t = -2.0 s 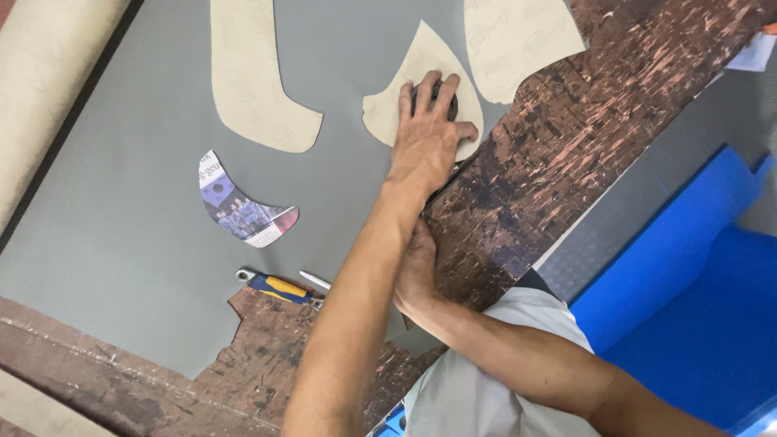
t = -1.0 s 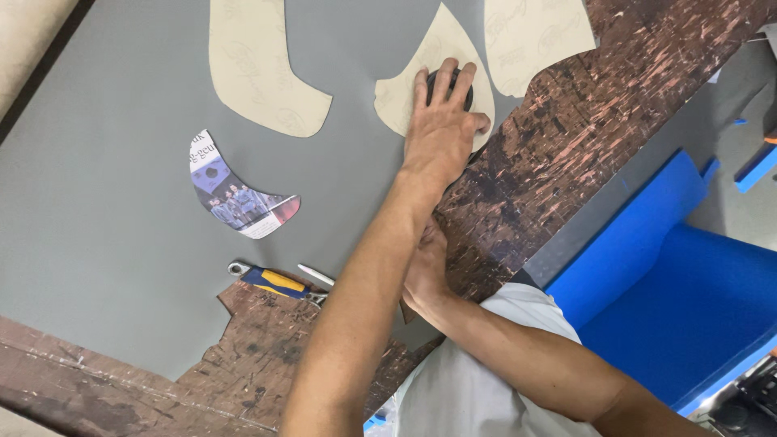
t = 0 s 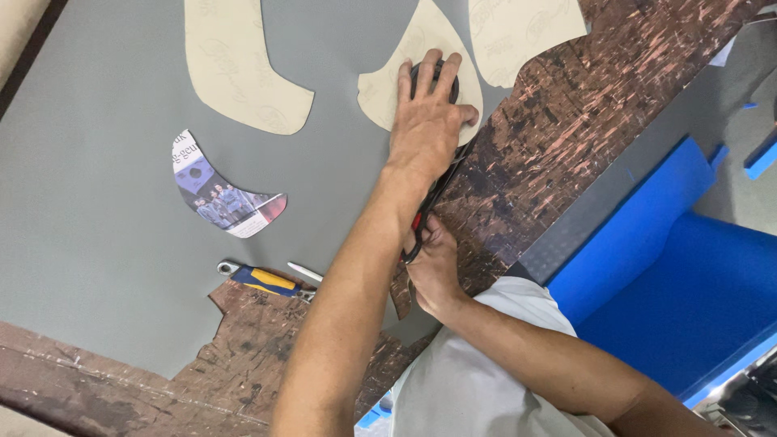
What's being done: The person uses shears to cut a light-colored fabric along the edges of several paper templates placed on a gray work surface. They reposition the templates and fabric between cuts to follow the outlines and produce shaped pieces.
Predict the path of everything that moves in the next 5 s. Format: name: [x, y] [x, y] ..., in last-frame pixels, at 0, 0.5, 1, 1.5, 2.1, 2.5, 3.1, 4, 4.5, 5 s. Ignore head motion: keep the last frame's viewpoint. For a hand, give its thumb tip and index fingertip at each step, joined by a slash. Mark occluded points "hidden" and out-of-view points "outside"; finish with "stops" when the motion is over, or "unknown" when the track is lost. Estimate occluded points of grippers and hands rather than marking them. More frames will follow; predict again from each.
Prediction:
black and red shears: [435, 198] [438, 205] [448, 201] [462, 197] [484, 181] [491, 163] [496, 147] [502, 122] [502, 104] [500, 87]
dark metal ring bearing: [433, 84] [433, 84] [434, 82] [435, 80] [435, 73] [435, 69] [442, 70] [451, 76] stops
left hand: [447, 131]/[472, 130] [452, 128]/[472, 128] [438, 123]/[467, 113] [434, 133]/[465, 99] [420, 130]/[455, 53] [421, 120]/[445, 44] [417, 120]/[430, 38] [411, 116]/[423, 40] [423, 102]/[426, 54] [422, 108]/[425, 58]
right hand: [402, 226]/[399, 216] [411, 225]/[411, 228] [416, 221]/[422, 228] [433, 223]/[442, 228] [465, 218]/[477, 215] [479, 210]/[490, 203] [487, 195]/[498, 186] [499, 173]/[508, 163] [499, 154]/[509, 146] [500, 139]/[510, 129]

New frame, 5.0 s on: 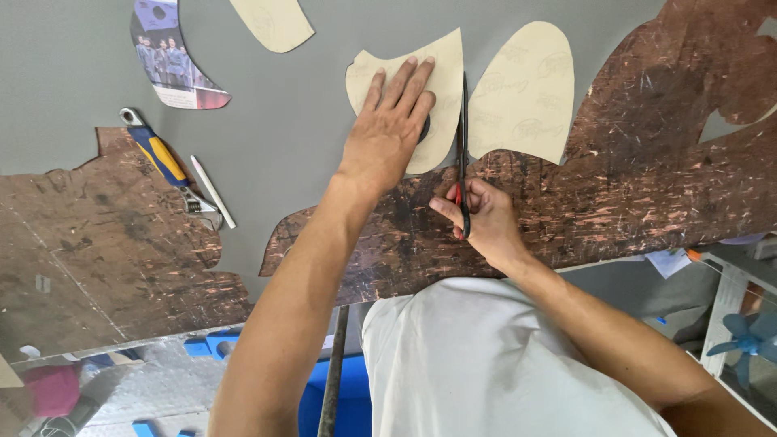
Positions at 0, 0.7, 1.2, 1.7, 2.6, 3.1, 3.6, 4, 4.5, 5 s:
black and red shears: [464, 164] [470, 144] [473, 131] [503, 123] [576, 3] [555, 20] [530, 28] [520, 35] [495, 70] [514, 50]
left hand: [395, 132]/[425, 95] [391, 140]/[422, 102] [394, 141]/[423, 102] [417, 163]/[431, 99] [410, 143]/[438, 77] [432, 146]/[416, 70] [436, 151]/[410, 78] [437, 148]/[403, 86] stops
right hand: [435, 203]/[450, 202] [448, 192]/[459, 185] [453, 180]/[465, 171] [506, 179]/[502, 170] [646, 13]/[618, 10] [624, 35]/[593, 27] [582, 62]/[561, 42] [573, 65]/[556, 51] [516, 115]/[513, 97] [552, 90]/[538, 72]

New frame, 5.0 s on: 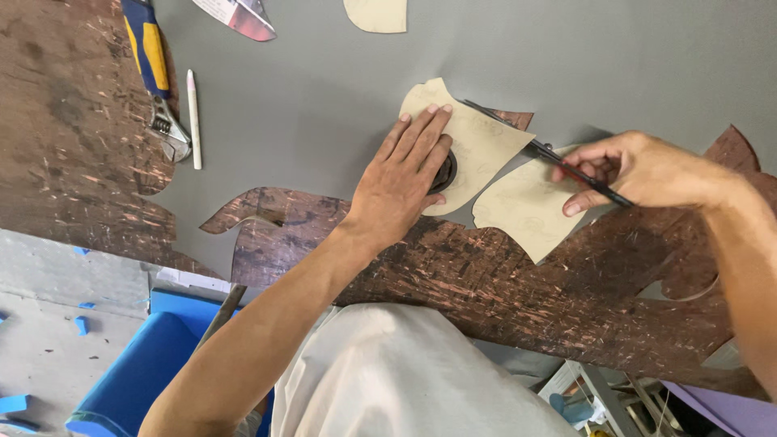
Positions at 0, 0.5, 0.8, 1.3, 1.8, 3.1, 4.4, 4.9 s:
black and red shears: [552, 157] [554, 143] [545, 155] [532, 182] [518, 199] [498, 188] [606, 308] [606, 308]
cream rounded dome-shaped piece: [529, 206] [529, 206] [529, 206] [529, 206] [529, 206] [529, 206] [540, 183] [560, 201]
left hand: [445, 206]/[448, 134] [446, 204]/[449, 134] [446, 205]/[447, 135] [444, 207]/[446, 136] [444, 209]/[446, 137] [443, 206]/[442, 132] [402, 248]/[412, 218] [407, 220]/[424, 194]
right hand: [565, 213]/[558, 185] [563, 198]/[565, 173] [554, 207]/[553, 186] [523, 226]/[521, 200] [498, 230]/[503, 206] [480, 233]/[489, 208] [533, 198]/[591, 208] [580, 211]/[597, 198]

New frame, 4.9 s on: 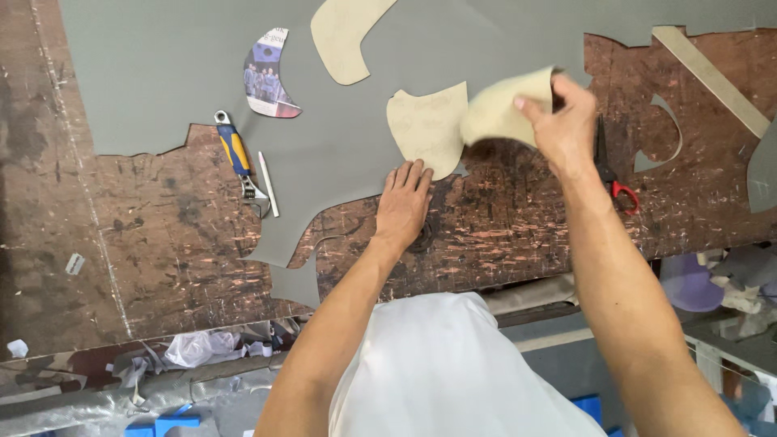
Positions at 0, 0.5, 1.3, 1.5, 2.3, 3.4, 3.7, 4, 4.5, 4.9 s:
cream shield-shaped piece: [427, 127] [427, 127] [429, 116] [445, 141] [590, 197] [511, 156] [511, 156] hidden hidden hidden
cream rounded dome-shaped piece: [510, 109] [425, 139] [418, 133] [454, 144] [614, 194] [524, 136] stops
cream L-shaped piece: [344, 30] [344, 30] [344, 30] [344, 30] [344, 30] [344, 30] [344, 30] [334, 5] [325, 15] [293, 155]
blue and yellow adjustable wrench: [236, 155] [236, 155] [236, 155] [236, 155] [236, 155] [236, 155] [237, 145] [208, 155] [160, 177] [160, 177]
left hand: [428, 197]/[429, 169] [393, 218]/[389, 195] [395, 226]/[389, 204] [408, 193]/[377, 168] [606, 214]/[587, 179] [361, 188]/[348, 176] [296, 176]/[280, 152] [265, 185]/[246, 159] [229, 171]/[196, 156] [273, 170]/[280, 168]
right hand: [522, 101]/[524, 87] [463, 154]/[445, 143] [449, 136]/[434, 123] [459, 151]/[456, 139] [621, 197]/[605, 183] [568, 135]/[579, 105] [499, 110]/[503, 89] [338, 80]/[349, 36] [363, 40]/[357, 7] [387, 161]/[383, 153]

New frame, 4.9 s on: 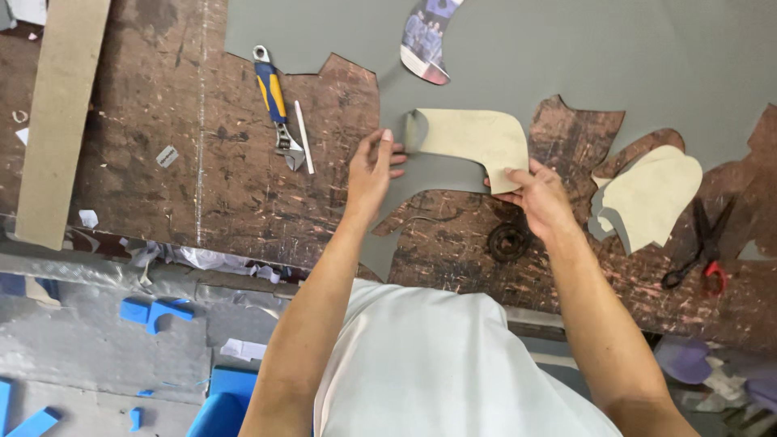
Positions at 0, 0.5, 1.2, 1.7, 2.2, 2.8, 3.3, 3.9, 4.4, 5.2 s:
dark metal ring bearing: [507, 242] [507, 242] [507, 242] [507, 242] [507, 242] [507, 242] [507, 242] [507, 242] [507, 242] [414, 154]
cream L-shaped piece: [416, 129] [530, 152] [439, 101] [439, 101] [439, 101] [447, 140] [440, 146] [443, 152] [441, 161] [438, 160]
cream L-shaped piece: [480, 136] [459, 141] [449, 153] [453, 157] [457, 154] [519, 181] [485, 43] [474, 83] stops
curved printed paper template: [425, 36] [425, 36] [426, 18] [493, 5] [493, 5] hidden hidden hidden hidden hidden
left hand: [387, 135]/[385, 131] [386, 153]/[383, 156] [392, 181]/[386, 181] [384, 185]/[377, 185] [381, 174]/[372, 176] [407, 186]/[416, 156] [367, 180]/[367, 154] [394, 193]/[391, 158] [389, 195]/[383, 160] [383, 208]/[372, 184]
right hand: [505, 167]/[499, 155] [537, 154]/[536, 157] [414, 65]/[411, 46] [520, 98]/[557, 40] [513, 118]/[565, 73] [536, 190]/[538, 178] [529, 57]/[529, 40] [510, 180]/[538, 177] [496, 222]/[525, 197] [412, 181]/[407, 126]

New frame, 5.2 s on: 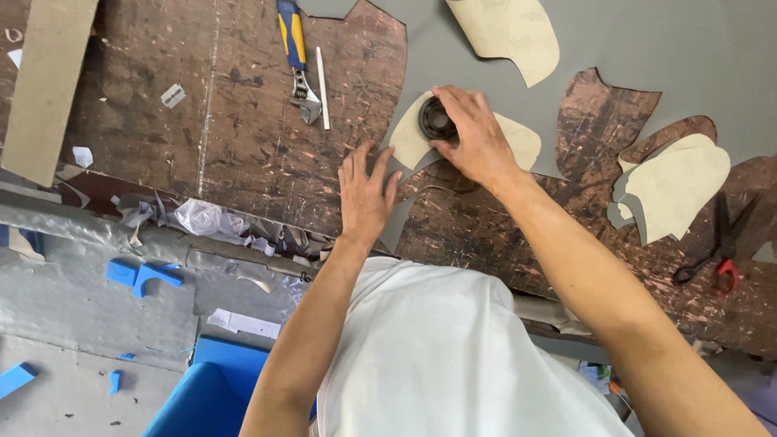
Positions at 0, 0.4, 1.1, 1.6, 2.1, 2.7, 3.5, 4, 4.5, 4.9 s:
black and red shears: [725, 245] [725, 245] [736, 253] [730, 258] [502, 238] [492, 230] [507, 224] [513, 224] [544, 226] [500, 218]
left hand: [398, 175]/[389, 148] [464, 194]/[472, 165] [487, 169]/[501, 135] [505, 158]/[507, 134] [513, 163]/[533, 154] [513, 166]/[534, 156] [514, 169]/[533, 158] [513, 167]/[533, 156] stops
right hand: [433, 148]/[436, 85] [691, 221]/[733, 216] [697, 276]/[730, 261] [668, 292]/[706, 265] [467, 269]/[469, 261] [450, 245]/[459, 247] [463, 245]/[470, 246] [475, 254]/[478, 247] [519, 265]/[522, 251] [466, 242]/[463, 239]

